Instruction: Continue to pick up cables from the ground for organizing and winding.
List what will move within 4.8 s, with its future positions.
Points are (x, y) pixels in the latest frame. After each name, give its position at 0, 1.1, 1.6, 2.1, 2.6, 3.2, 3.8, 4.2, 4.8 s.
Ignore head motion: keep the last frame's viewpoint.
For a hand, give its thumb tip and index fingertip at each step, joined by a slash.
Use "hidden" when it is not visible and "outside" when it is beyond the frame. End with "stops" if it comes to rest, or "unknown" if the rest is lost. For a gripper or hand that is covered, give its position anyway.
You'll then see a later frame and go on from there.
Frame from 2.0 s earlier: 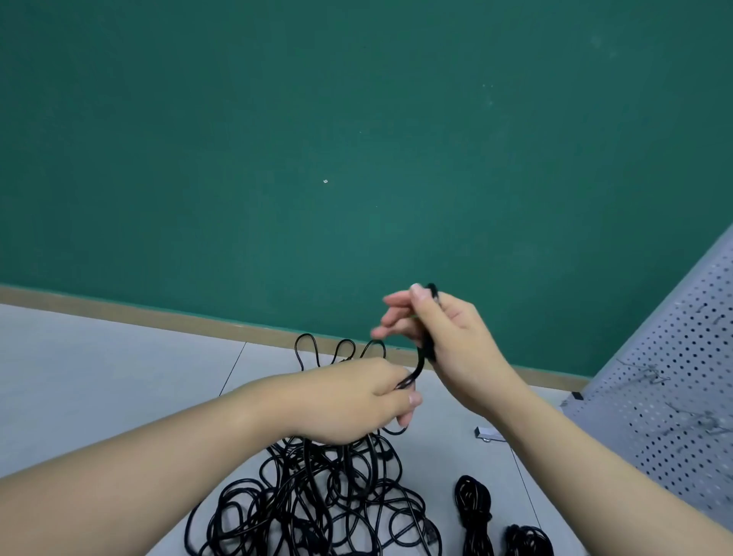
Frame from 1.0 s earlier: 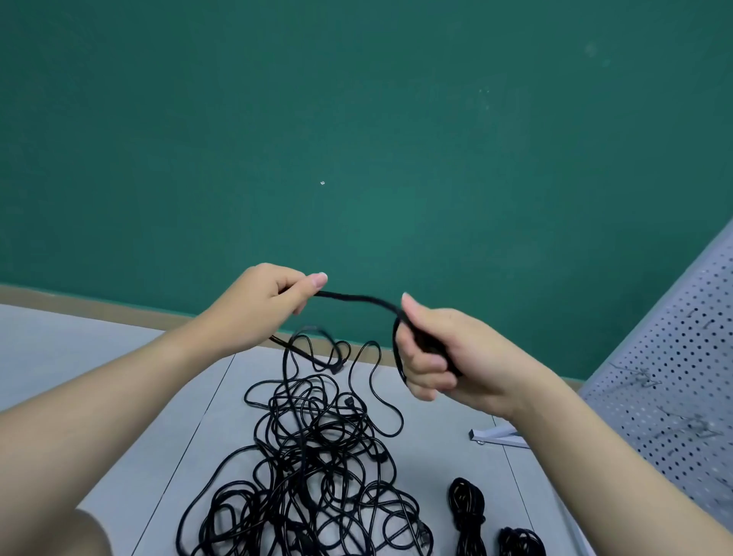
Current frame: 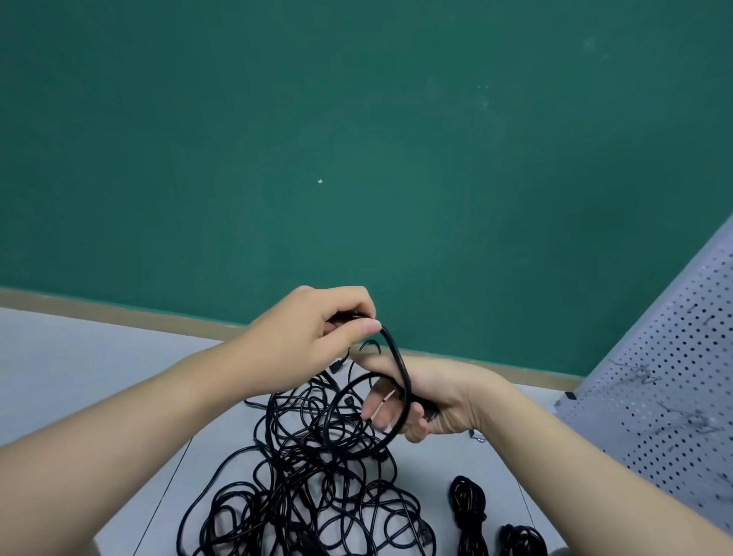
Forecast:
black power cable: (402, 373) (372, 268) (398, 297) (476, 339) (409, 372) (391, 355) (382, 371) (427, 296) (452, 312)
left hand: (377, 321)/(365, 337) (363, 331)/(367, 350) (382, 338)/(376, 351) (362, 361)/(325, 379) (381, 311)/(328, 297) (374, 330)/(311, 341) (385, 302)/(318, 342) (340, 265)/(320, 329) (387, 332)/(390, 368)
right hand: (347, 355)/(368, 418) (401, 278)/(388, 326) (370, 309)/(370, 343) (475, 277)/(482, 302) (361, 327)/(352, 377) (350, 380)/(345, 390) (337, 432)/(345, 421) (392, 295)/(418, 333) (392, 314)/(404, 328)

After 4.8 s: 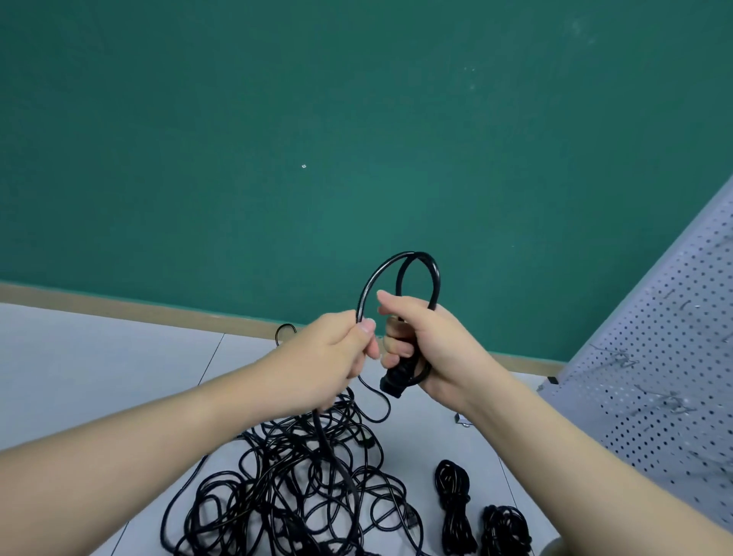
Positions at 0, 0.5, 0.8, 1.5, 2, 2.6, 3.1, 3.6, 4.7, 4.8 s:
black power cable: (434, 296) (430, 298) (498, 274) (421, 296) (397, 335) (467, 289) (463, 283) (460, 294) (389, 373) (390, 375)
left hand: (369, 317)/(371, 353) (399, 367)/(377, 411) (367, 326)/(336, 364) (391, 321)/(372, 338) (399, 313)/(342, 302) (367, 330)/(346, 373) (399, 291)/(368, 332) (387, 391)/(382, 433) (327, 309)/(362, 302) (338, 317)/(361, 312)
right hand: (374, 299)/(386, 313) (377, 287)/(394, 325) (452, 251)/(460, 280) (378, 296)/(380, 313) (357, 360)/(350, 379) (425, 296)/(432, 307) (403, 276)/(387, 281) (444, 247)/(449, 269) (370, 383)/(327, 377) (372, 394)/(322, 385)

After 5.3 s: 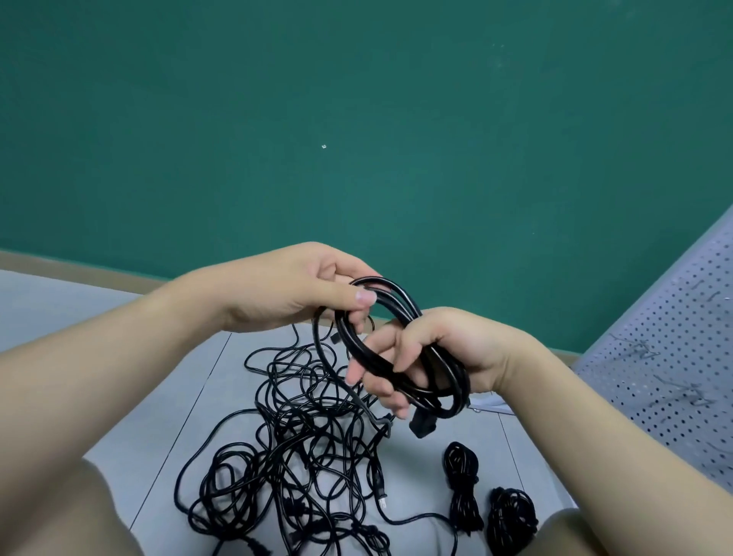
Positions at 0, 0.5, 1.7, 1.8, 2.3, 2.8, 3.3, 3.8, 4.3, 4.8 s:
black power cable: (407, 315) (391, 316) (463, 272) (476, 267) (545, 273) (453, 259) (409, 353) (416, 298) (495, 291) (470, 309)
left hand: (376, 303)/(387, 304) (394, 267)/(386, 292) (419, 299)/(405, 346) (419, 310)/(411, 361) (378, 317)/(334, 339) (399, 299)/(347, 318) (408, 297)/(347, 296) (362, 223)/(346, 305) (385, 301)/(352, 340) (427, 348)/(380, 391)
right hand: (392, 372)/(350, 385) (334, 356)/(337, 361) (403, 270)/(404, 294) (419, 262)/(423, 289) (523, 236)/(532, 259) (406, 228)/(406, 274) (388, 371)/(352, 361) (408, 354)/(368, 335) (464, 277)/(448, 255) (428, 288)/(428, 287)

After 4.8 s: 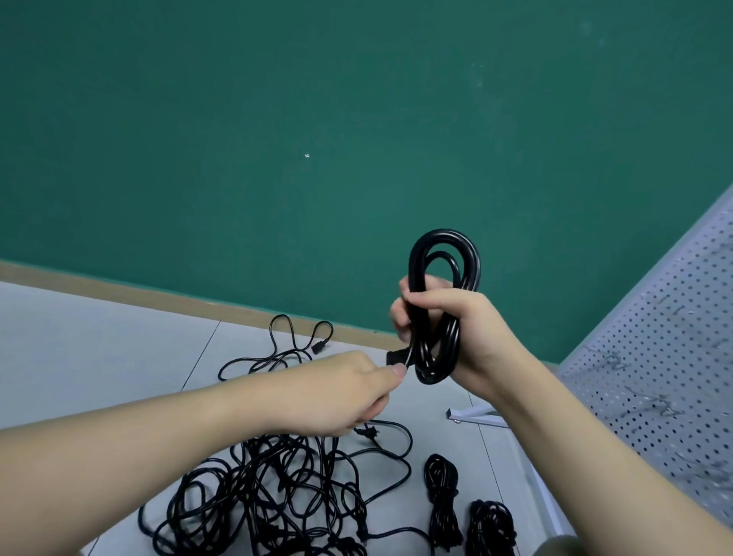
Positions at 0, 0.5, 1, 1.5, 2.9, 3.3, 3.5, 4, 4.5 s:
black power cable: (447, 323) (530, 294) (523, 304) (425, 335) (434, 303) (416, 314) (469, 291) (514, 291) (409, 311)
left hand: (405, 362)/(356, 407) (381, 387)/(357, 404) (377, 353)/(334, 363) (402, 297)/(372, 312) (373, 294)/(348, 331) (388, 352)/(356, 387) (381, 367)/(350, 388) (334, 266)/(303, 292) (391, 269)/(385, 299)
right hand: (405, 302)/(406, 300) (519, 263)/(519, 256) (512, 262)/(517, 271) (397, 268)/(354, 321) (413, 294)/(395, 264) (393, 310)/(369, 280) (446, 275)/(433, 249) (489, 250)/(483, 254) (397, 250)/(366, 286)

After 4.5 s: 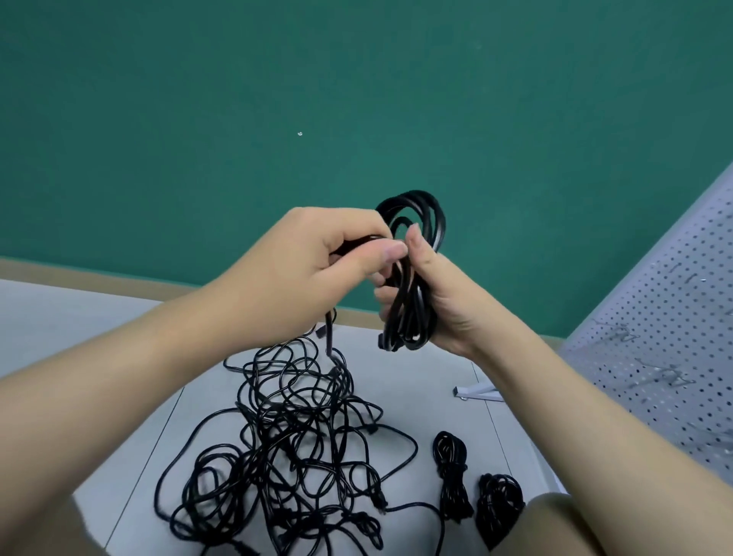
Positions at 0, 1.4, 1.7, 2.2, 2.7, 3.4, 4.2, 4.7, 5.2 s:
black power cable: (413, 289) (389, 329) (376, 299) (375, 362) (470, 284) (468, 276) (402, 312) (402, 328) (471, 279)
left hand: (393, 245)/(388, 278) (380, 257)/(358, 299) (385, 237)/(326, 274) (369, 205)/(321, 290) (364, 282)/(320, 321) (397, 317)/(336, 357) (367, 262)/(353, 288) (383, 258)/(334, 273) (371, 303)/(348, 358)
right hand: (398, 224)/(367, 266) (341, 317)/(317, 323) (310, 327)/(309, 319) (340, 372)/(312, 357) (443, 258)/(454, 257) (428, 233)/(431, 245) (360, 279)/(349, 294) (375, 336)/(355, 315) (442, 267)/(443, 245)

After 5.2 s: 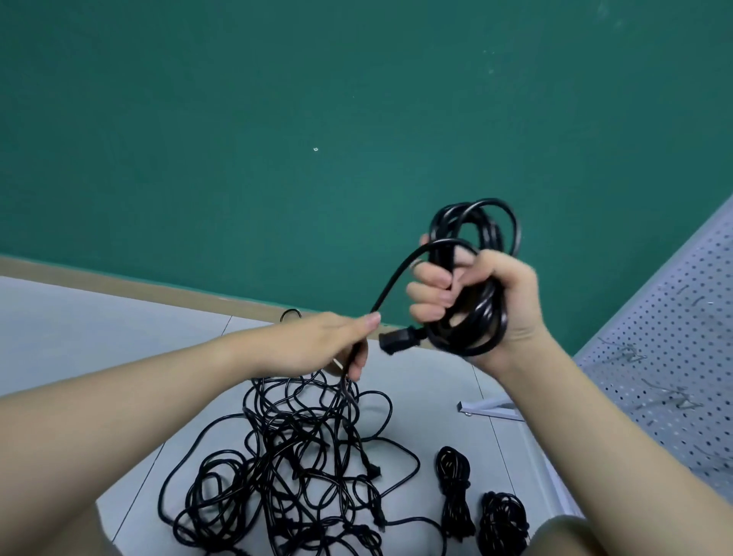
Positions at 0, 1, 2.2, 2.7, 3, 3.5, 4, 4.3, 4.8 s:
black power cable: (481, 296) (500, 280) (456, 288) (411, 308) (412, 325) (464, 293) (441, 311) (480, 281) (551, 270)
left hand: (383, 315)/(358, 368) (427, 306)/(379, 356) (417, 237)/(346, 262) (383, 234)/(348, 274) (391, 254)/(332, 256) (366, 272)/(350, 315) (415, 308)/(375, 355) (396, 318)/(364, 363) (395, 333)/(348, 347)
right hand: (454, 284)/(454, 261) (470, 262)/(488, 261) (432, 240)/(424, 263) (388, 250)/(342, 283) (382, 320)/(360, 314) (453, 276)/(405, 252) (421, 295)/(378, 267) (462, 258)/(434, 241) (544, 244)/(525, 239)

